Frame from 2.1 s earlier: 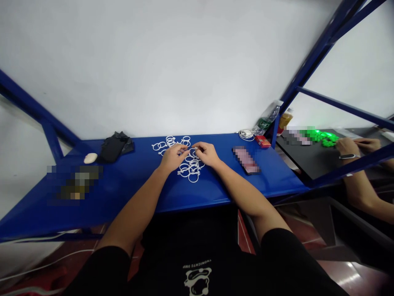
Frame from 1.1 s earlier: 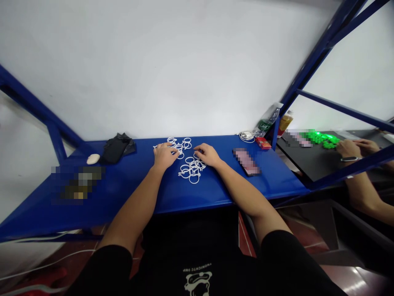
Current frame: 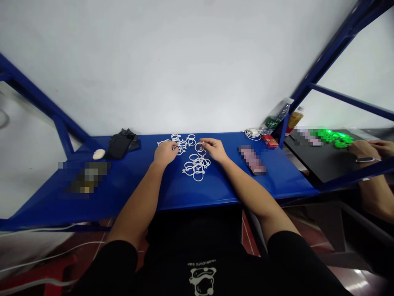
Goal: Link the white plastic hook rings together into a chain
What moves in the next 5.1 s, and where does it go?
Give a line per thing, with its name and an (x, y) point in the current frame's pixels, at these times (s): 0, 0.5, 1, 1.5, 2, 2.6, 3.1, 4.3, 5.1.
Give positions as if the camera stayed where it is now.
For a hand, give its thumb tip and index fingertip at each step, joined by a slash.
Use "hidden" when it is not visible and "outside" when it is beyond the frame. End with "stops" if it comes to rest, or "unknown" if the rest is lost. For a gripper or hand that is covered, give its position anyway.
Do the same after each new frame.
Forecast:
white plastic hook ring: (179, 150) (180, 150) (183, 146) (185, 149) (186, 148) (194, 151) (194, 154) (198, 153) (198, 152)
left hand: (177, 148)/(179, 146) (181, 150)/(183, 147) (183, 143)/(185, 141) (186, 148)/(189, 146) (186, 150)/(190, 150) (193, 151)/(198, 150) (190, 152)/(196, 155) (196, 154)/(199, 152) (193, 154)/(199, 155)
right hand: (202, 143)/(199, 141) (205, 145)/(200, 143) (206, 147)/(200, 146) (201, 148)/(195, 146) (196, 145)/(192, 145) (208, 145)/(204, 142) (206, 145)/(201, 143) (203, 148)/(199, 146) (203, 146)/(198, 146)

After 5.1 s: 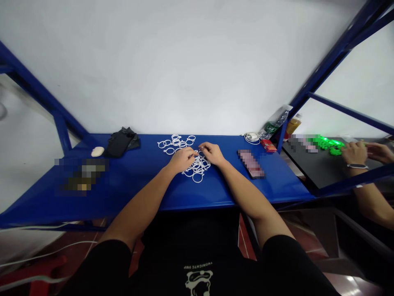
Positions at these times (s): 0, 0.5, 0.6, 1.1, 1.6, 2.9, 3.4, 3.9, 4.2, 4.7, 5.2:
white plastic hook ring: (170, 151) (170, 151) (170, 151) (170, 151) (170, 151) (170, 151) (173, 151) (176, 151) (177, 151) (182, 153) (181, 152)
left hand: (192, 155)/(198, 156) (192, 155)/(199, 155) (192, 154)/(199, 155) (191, 153)/(199, 154) (192, 152)/(194, 150) (195, 154)/(198, 148) (175, 142)/(173, 141) (180, 151)/(176, 149) (177, 150)/(176, 150) stops
right hand: (202, 148)/(198, 147) (204, 149)/(198, 149) (204, 149)/(198, 150) (205, 148)/(198, 147) (200, 149)/(197, 147) (198, 151)/(195, 150) (198, 151)/(195, 148) (196, 153)/(196, 149) (197, 151)/(196, 148) stops

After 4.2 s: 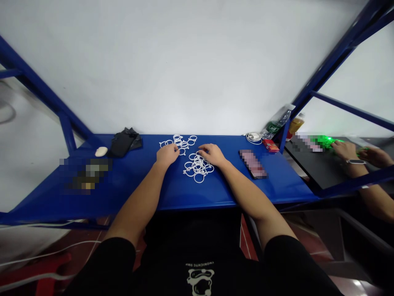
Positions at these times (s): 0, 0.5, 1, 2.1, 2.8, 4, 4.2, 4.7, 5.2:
white plastic hook ring: (179, 151) (183, 153) (182, 152) (189, 152) (190, 154) hidden hidden hidden hidden
left hand: (179, 151)/(178, 150) (181, 150)/(180, 148) (179, 150)/(180, 151) (191, 149)/(193, 146) (185, 157)/(188, 155) (187, 146)/(188, 143) (186, 147)/(189, 144) (184, 148)/(188, 147) (187, 152)/(190, 154)
right hand: (199, 151)/(197, 149) (199, 151)/(197, 150) (199, 151)/(197, 150) (203, 143)/(200, 139) (213, 139)/(207, 136) (204, 150)/(197, 143) (202, 149)/(197, 143) (200, 148)/(199, 145) (200, 148)/(198, 148)

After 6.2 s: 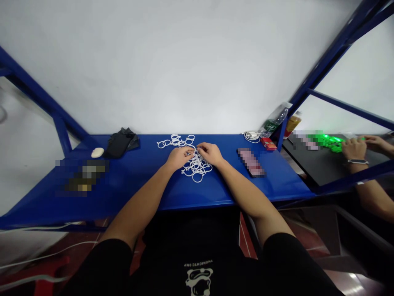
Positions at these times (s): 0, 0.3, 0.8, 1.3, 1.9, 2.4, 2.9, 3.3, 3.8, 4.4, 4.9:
white plastic hook ring: (161, 145) (161, 145) (164, 145) (191, 150) (196, 149) (197, 152) (197, 153) (197, 153) hidden hidden hidden
left hand: (192, 156)/(195, 152) (185, 147)/(186, 147) (170, 145)/(168, 147) (188, 145)/(191, 145) (194, 150)/(196, 147) (195, 152)/(197, 154) (195, 152)/(196, 154) (196, 153)/(197, 153) (178, 145)/(179, 143) (182, 147)/(183, 145) (189, 149)/(192, 149)
right hand: (198, 149)/(196, 148) (198, 149)/(196, 148) (198, 149)/(196, 149) (192, 155)/(192, 149) (199, 147)/(196, 144) (202, 151)/(197, 152) (202, 151)/(195, 151) (202, 151)/(195, 149) (200, 150)/(195, 148) (197, 151)/(194, 150) (197, 147)/(196, 142)

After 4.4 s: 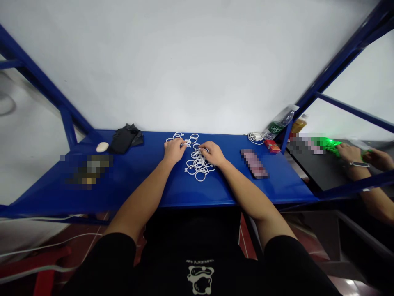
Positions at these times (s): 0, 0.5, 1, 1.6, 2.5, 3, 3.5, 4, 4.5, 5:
stack of black phone cases: (126, 138) (126, 138) (126, 138) (126, 138) (126, 138) (126, 138) (126, 138) (126, 138) (127, 137) (143, 146)
white plastic hook ring: (184, 146) (192, 146) (196, 148) (198, 150) (197, 147) hidden hidden hidden hidden hidden
white plastic hook ring: (170, 141) (170, 141) (170, 141) (170, 141) (170, 142) (185, 144) (198, 151) (199, 152) (198, 149) (197, 149)
left hand: (185, 145)/(186, 143) (192, 147)/(195, 147) (195, 150)/(198, 141) (195, 148)/(199, 146) (172, 143)/(173, 139) (184, 142)/(187, 140) (198, 149)/(202, 145) (198, 153)/(201, 149) (134, 145)/(115, 139) (164, 137)/(151, 127)
right hand: (200, 149)/(197, 149) (201, 146)/(199, 141) (200, 146)/(201, 151) (199, 148)/(199, 151) (201, 147)/(200, 147) (198, 149)/(198, 148) (200, 148)/(198, 149) (200, 151)/(201, 153) stops

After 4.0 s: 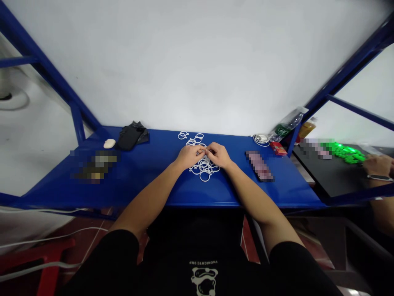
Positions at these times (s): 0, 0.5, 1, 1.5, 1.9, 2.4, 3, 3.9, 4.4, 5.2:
stack of black phone cases: (132, 136) (134, 135) (150, 144) stops
white plastic hook ring: hidden hidden hidden hidden hidden hidden (191, 144) (191, 145) (202, 147) (205, 152)
left hand: (203, 153)/(206, 149) (140, 142)/(122, 136) (170, 135)/(158, 125) (206, 148)/(210, 147) (204, 151)/(208, 148) (204, 151)/(209, 149) (205, 153)/(209, 149) (192, 149)/(191, 148) (201, 146)/(202, 147) (204, 152)/(206, 150)
right hand: (205, 151)/(206, 153) (206, 151)/(207, 152) (204, 151)/(206, 153) (209, 147)/(208, 150) (207, 150)/(206, 153) (207, 151)/(207, 153) (210, 153)/(210, 154) (209, 149)/(205, 149) (206, 148)/(201, 141) (209, 150)/(208, 151)

